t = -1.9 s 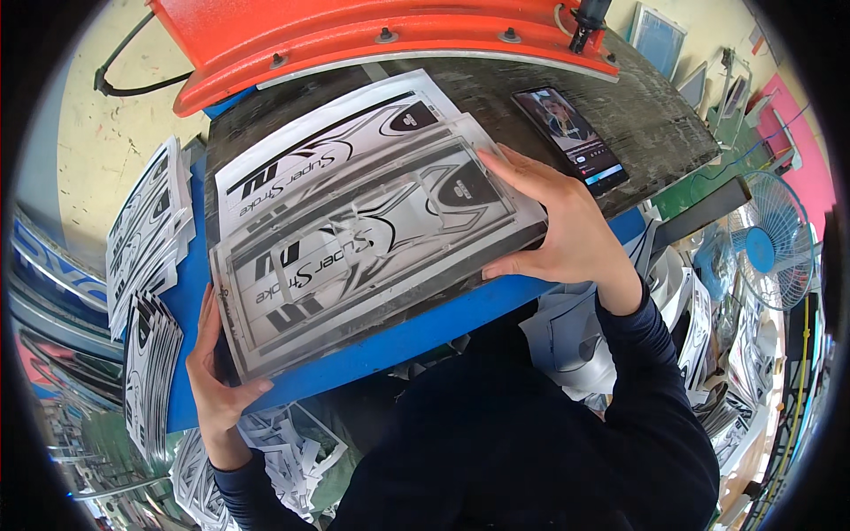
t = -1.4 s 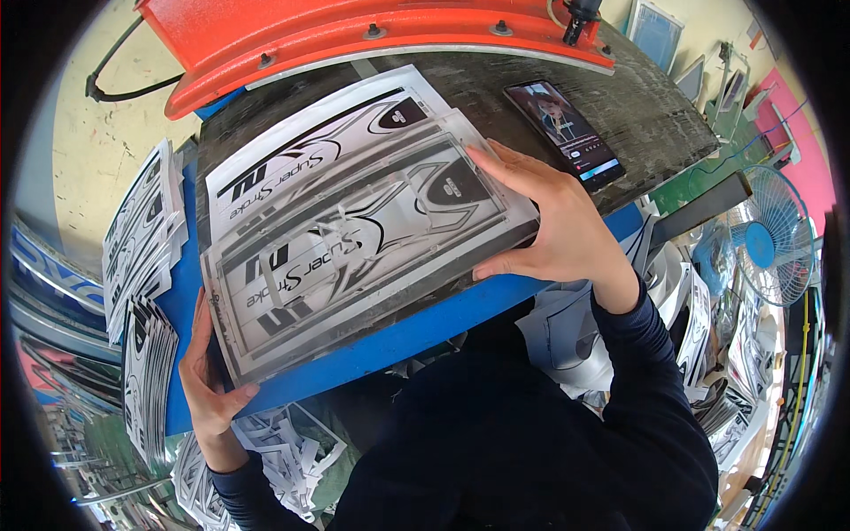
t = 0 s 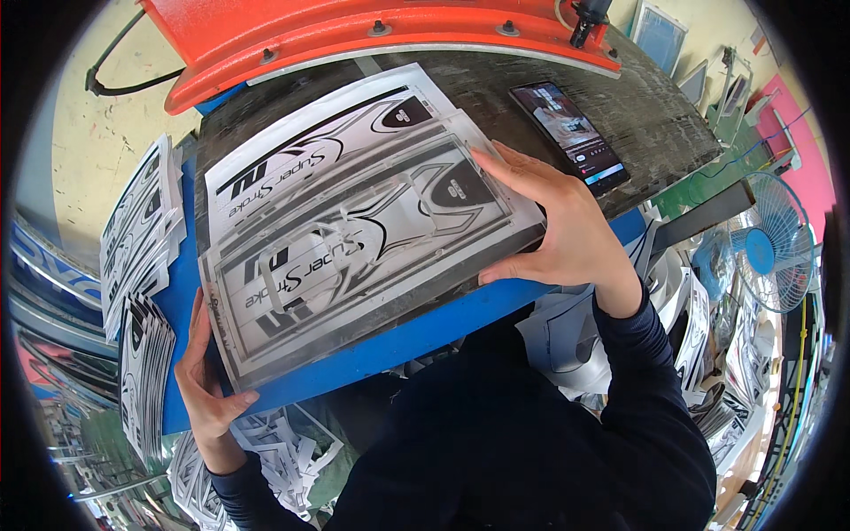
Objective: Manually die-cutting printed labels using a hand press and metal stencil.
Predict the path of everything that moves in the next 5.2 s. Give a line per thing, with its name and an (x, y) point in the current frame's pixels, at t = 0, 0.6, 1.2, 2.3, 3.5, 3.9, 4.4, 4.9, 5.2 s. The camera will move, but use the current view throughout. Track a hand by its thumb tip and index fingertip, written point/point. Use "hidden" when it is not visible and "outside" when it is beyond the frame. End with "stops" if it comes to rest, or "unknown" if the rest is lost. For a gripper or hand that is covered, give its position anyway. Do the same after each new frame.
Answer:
clear acrylic cutting die: (356, 247) (358, 246) (358, 245) (335, 268) (301, 273) (300, 271) (301, 272) (305, 266) (319, 263)
left hand: (260, 399)/(211, 298) (260, 401)/(209, 299) (260, 400)/(208, 299) (271, 399)/(213, 303) (281, 390)/(219, 293) (281, 387)/(219, 292) (282, 390)/(219, 296) (281, 396)/(219, 298) (274, 399)/(219, 300)
right hand: (483, 280)/(477, 155) (484, 280)/(478, 153) (484, 283)/(476, 155) (506, 274)/(488, 153) (509, 261)/(502, 141) (510, 262)/(501, 140) (507, 264)/(502, 140) (509, 273)/(505, 143) (508, 281)/(505, 149)

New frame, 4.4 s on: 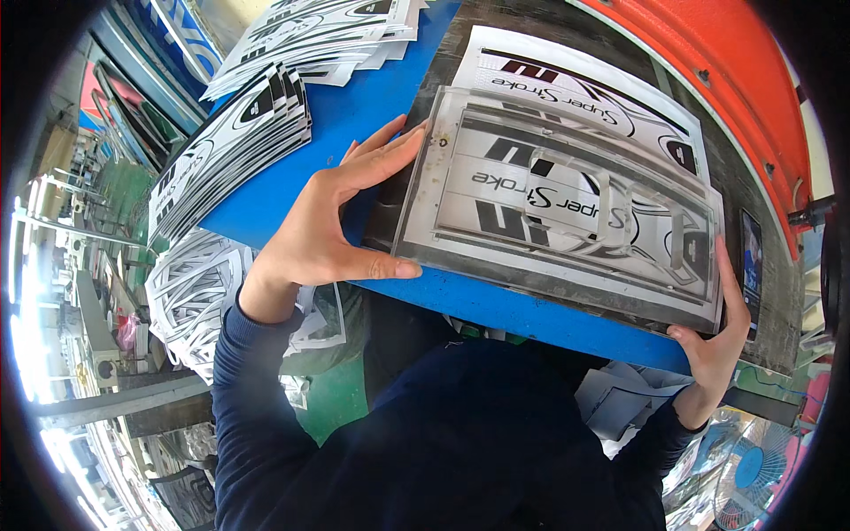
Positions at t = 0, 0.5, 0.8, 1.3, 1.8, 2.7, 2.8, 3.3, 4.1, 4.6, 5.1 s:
clear acrylic cutting die: (578, 206) (577, 202) (590, 212) (624, 222) (623, 224) (624, 225) (624, 225) (659, 297) stops
red swing-arm press head: (737, 73) (737, 73) (737, 73) (737, 73) (737, 73) (737, 73) (737, 73) (737, 73) (720, 49) (767, 163) (647, 159)
left hand: (411, 281)/(423, 139) (402, 285)/(422, 142) (388, 282)/(420, 144) (386, 285)/(403, 138) (389, 278)/(395, 136) (383, 279)/(389, 139) (384, 276)/(392, 135) (398, 257)/(388, 93) (373, 234)/(338, 64) unknown
right hand: (666, 328)/(720, 240) (662, 336)/(719, 243) (656, 340)/(720, 249) (648, 334)/(714, 242) stops

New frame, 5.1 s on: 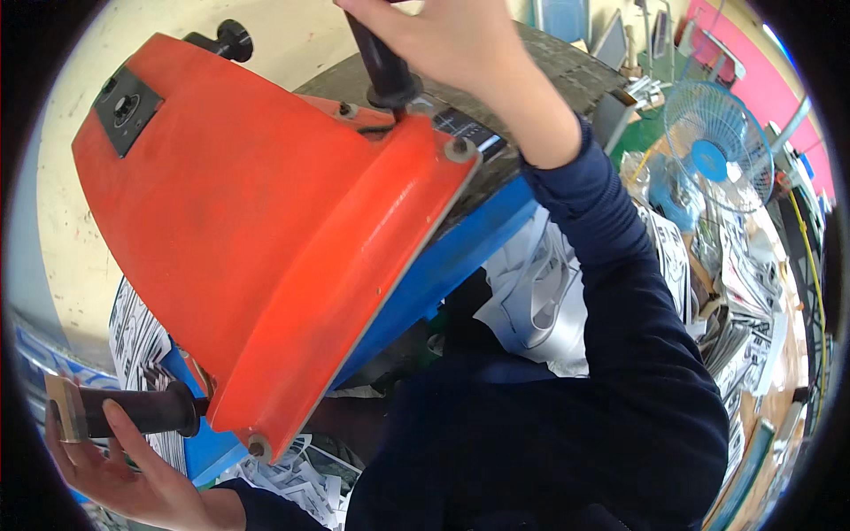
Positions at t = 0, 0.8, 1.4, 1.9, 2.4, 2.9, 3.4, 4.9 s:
clear acrylic cutting die: (265, 312) (265, 312) (265, 312) (265, 312) (265, 312) (265, 312) (265, 312) (269, 158)
red swing-arm press head: (266, 226) (248, 259) (234, 254) (337, 180) (236, 143) (259, 84) (226, 115) (226, 115)
left hand: (97, 411)/(54, 401) (77, 430)/(76, 433) (121, 493)/(80, 425) (261, 393)/(176, 347) (279, 386)/(201, 343) (274, 391)/(213, 341) (275, 395)/(215, 346) (322, 317)/(287, 257)
right hand: outside (301, 67)/(303, 9) (308, 37)/outside outside outside outside (341, 137)/(345, 66) (359, 180)/(345, 160)

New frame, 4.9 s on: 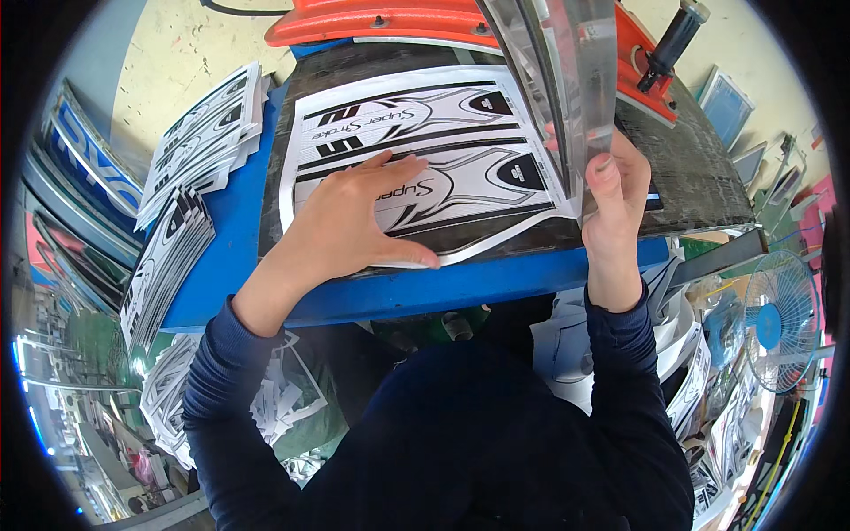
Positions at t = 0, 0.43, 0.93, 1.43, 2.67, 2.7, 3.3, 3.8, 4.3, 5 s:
clear acrylic cutting die: (564, 86) (553, 89) (541, 55) (603, 41) (403, 162) (406, 165) (407, 194) (412, 196) (407, 190) (406, 190)
printed label sheet: (418, 153) (418, 153) (418, 153) (418, 153) (410, 222) (416, 228) stops
cut SuperStroke label: (445, 192) (441, 179) (357, 108) (73, 228) (155, 259) stops
left hand: (425, 249)/(424, 171) (422, 204)/(428, 188) (324, 163)/(321, 148) (100, 278)/(89, 261) (359, 331)/(352, 255) (354, 336)/(348, 264) (289, 278)/(258, 190) (306, 292)/(275, 197) stops
right hand: (587, 162)/(554, 128) (585, 161)/(552, 126) (585, 151)/(556, 124) (638, 170)/(595, 129) (435, 234)/(459, 165) (434, 231)/(457, 165) (433, 250)/(455, 191) (520, 236)/(537, 119) (529, 243)/(541, 135) (528, 246)/(544, 136)

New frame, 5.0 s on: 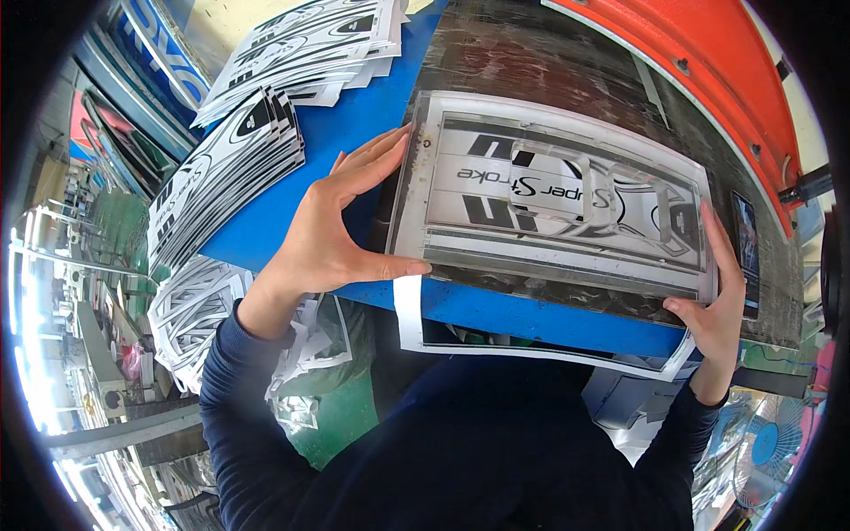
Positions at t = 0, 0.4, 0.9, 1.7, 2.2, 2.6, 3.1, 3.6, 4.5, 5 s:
clear acrylic cutting die: (564, 196) (572, 202) (586, 215) (585, 209) (585, 211) (586, 213) (573, 213) (570, 200) (599, 224) (599, 224)
red swing-arm press head: (717, 66) (717, 66) (717, 66) (717, 66) (717, 66) (717, 66) (717, 66) (717, 66) (717, 66) (703, 42)
left hand: (416, 272)/(410, 140) (414, 272)/(410, 141) (385, 270)/(374, 141) (385, 267)/(372, 139) unknown
right hand: (660, 311)/(705, 206) (659, 313)/(707, 209) (646, 308)/(705, 203) (641, 306)/(702, 202) (642, 308)/(703, 202) (645, 309)/(703, 205) (657, 313)/(706, 209) (659, 312)/(704, 205) unknown

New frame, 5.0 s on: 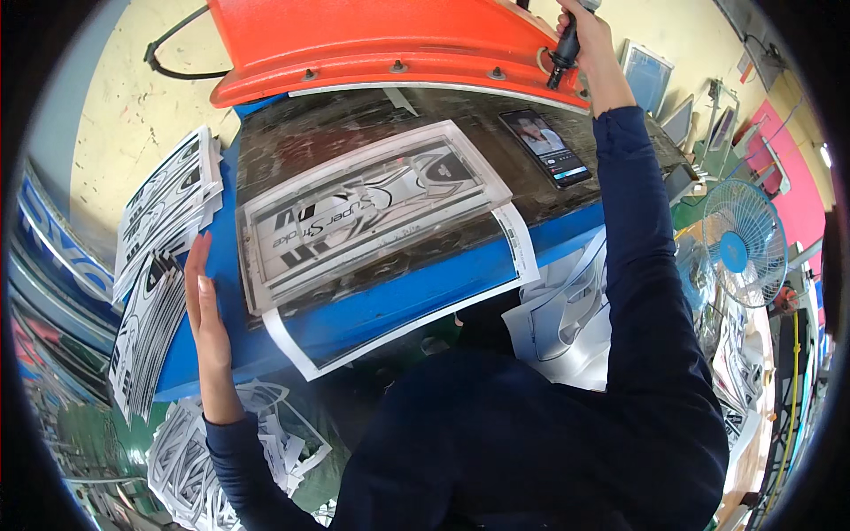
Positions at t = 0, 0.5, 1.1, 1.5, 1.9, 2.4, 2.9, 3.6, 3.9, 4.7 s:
red swing-arm press head: (392, 40) (391, 77) (398, 152) (325, 176) (318, 189) (325, 192) (350, 175) (404, 93) (398, 67) (404, 38)
left hand: (202, 276)/(197, 237) (249, 245)/(171, 178) (175, 236)/(71, 162) (83, 273)/(42, 267) (87, 295)/(55, 297) (88, 297)/(55, 301) (147, 368)/(104, 289) (291, 315)/(227, 243) (278, 319)/(230, 249) (277, 315)/(236, 240)
right hand: (563, 0)/(564, 12) (551, 21)/(551, 36) (530, 38)/outside (536, 25)/outside (512, 49)/(534, 8) (512, 53)/(534, 5) (545, 16)/outside (601, 12)/outside (562, 13)/(559, 34) (576, 18)/(592, 22)

